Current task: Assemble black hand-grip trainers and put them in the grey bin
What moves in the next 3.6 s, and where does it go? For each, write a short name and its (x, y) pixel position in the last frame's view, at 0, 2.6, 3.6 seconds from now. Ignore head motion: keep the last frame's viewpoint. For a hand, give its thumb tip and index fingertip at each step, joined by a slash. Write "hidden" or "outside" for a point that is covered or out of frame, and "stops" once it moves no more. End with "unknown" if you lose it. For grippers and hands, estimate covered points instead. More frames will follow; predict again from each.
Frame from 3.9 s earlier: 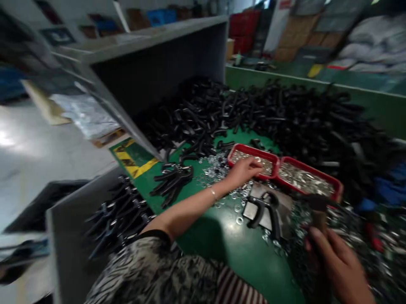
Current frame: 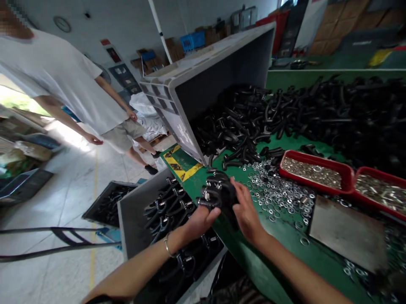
bunch of black hand-grip trainers: (219, 195) (193, 233) (153, 203)
left hand: (219, 209)/(222, 207) (161, 276)/(171, 242) (133, 206)/(133, 205)
right hand: (234, 200)/(230, 181) (172, 229)/(180, 223) (152, 207)/(147, 198)

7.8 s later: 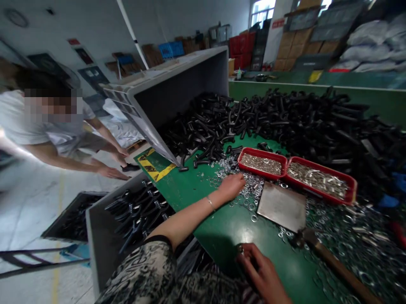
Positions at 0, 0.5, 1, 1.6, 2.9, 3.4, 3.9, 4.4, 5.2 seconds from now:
silver metal sleeve: (242, 250) (281, 225) (283, 223) (287, 222) (307, 226) (302, 218) (309, 216) (316, 211) (321, 215)
curved black plastic handle: hidden hidden hidden hidden hidden hidden hidden (214, 163) (295, 207)
left hand: (245, 186)/(245, 187) (235, 178)/(236, 179) (223, 177)/(223, 177) (230, 173)/(228, 172) (308, 235)/(308, 233) (300, 218)/(296, 217) (249, 186)/(253, 184) (219, 168)/(219, 163) (304, 216)/(297, 204)
right hand: (243, 257)/(241, 255) (280, 234)/(280, 230) unknown

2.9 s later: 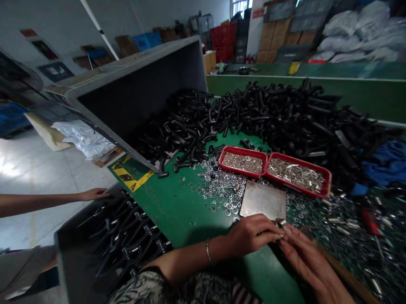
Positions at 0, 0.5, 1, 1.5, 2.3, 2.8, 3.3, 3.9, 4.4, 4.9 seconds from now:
silver metal sleeve: (280, 224) (274, 217) (280, 214) (287, 208) (289, 211) (270, 196) (259, 186) (275, 197) (259, 188) (261, 184)
curved black plastic handle: hidden hidden hidden (187, 167) (265, 203) (265, 214) (259, 200) (273, 212) (259, 204) (261, 209)
left hand: (279, 235)/(280, 231) (271, 217)/(269, 215) (225, 187)/(229, 184) (194, 171)/(194, 166) (277, 212)/(272, 200) (280, 207)/(274, 210) (270, 189)/(269, 195) (282, 201)/(280, 204) (273, 192)/(271, 198) (273, 187)/(270, 194)
right hand: (281, 229)/(280, 220) (278, 222)/(276, 218) (283, 222)/(284, 210) (285, 208)/(288, 204) (292, 213)/(295, 209) (301, 210)/(298, 211) (313, 207)/(313, 209) (284, 216)/(286, 212) (327, 213)/(319, 209) (404, 191)/(401, 188)

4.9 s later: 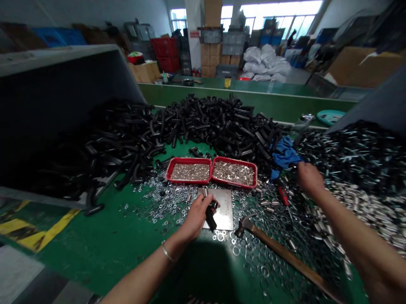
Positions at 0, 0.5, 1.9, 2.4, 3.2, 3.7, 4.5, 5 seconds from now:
wooden-handled hammer: (285, 255) (285, 255) (285, 255) (285, 255) (285, 260) (292, 252) (291, 234) (317, 251)
silver metal sleeve: (206, 193) (206, 195) (210, 204) (212, 213) (222, 207) stops
curved black plastic handle: (211, 217) (211, 224) (215, 220) (217, 225) (207, 210) stops
black-headed adjusting bolt: hidden (224, 212) (220, 219) (220, 223) hidden hidden hidden hidden
left hand: (212, 194)/(214, 201) (214, 197)/(215, 202) (214, 209)/(217, 208) (217, 213)/(218, 216) (221, 171)/(222, 172) (221, 170)/(223, 170) (227, 173)/(226, 177) (226, 173)/(226, 173)
right hand: (296, 172)/(295, 170) (228, 216)/(230, 209) (217, 222)/(217, 228) (220, 225)/(219, 234) (270, 248)/(270, 243) (270, 245)/(268, 238) (284, 233)/(281, 224) (318, 255)/(314, 251)

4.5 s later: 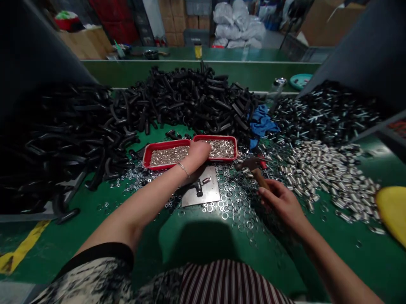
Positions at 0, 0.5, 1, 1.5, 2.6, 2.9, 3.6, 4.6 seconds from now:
wooden-handled hammer: (266, 188) (288, 198) (307, 207) (307, 207) (307, 207) (307, 207) (289, 183) (225, 196)
left hand: (207, 150)/(208, 153) (206, 149)/(207, 149) (240, 249)/(245, 255) (245, 262)/(249, 264) (244, 237)/(250, 242) (247, 224)/(247, 221) (196, 179)/(196, 181) (202, 196)/(194, 171)
right hand: (260, 190)/(259, 183) (289, 201)/(286, 199) (282, 269)/(279, 236) (262, 255)/(254, 233) (254, 233)/(249, 210) (261, 214)/(256, 197) (289, 195)/(293, 184) (221, 192)/(226, 198)

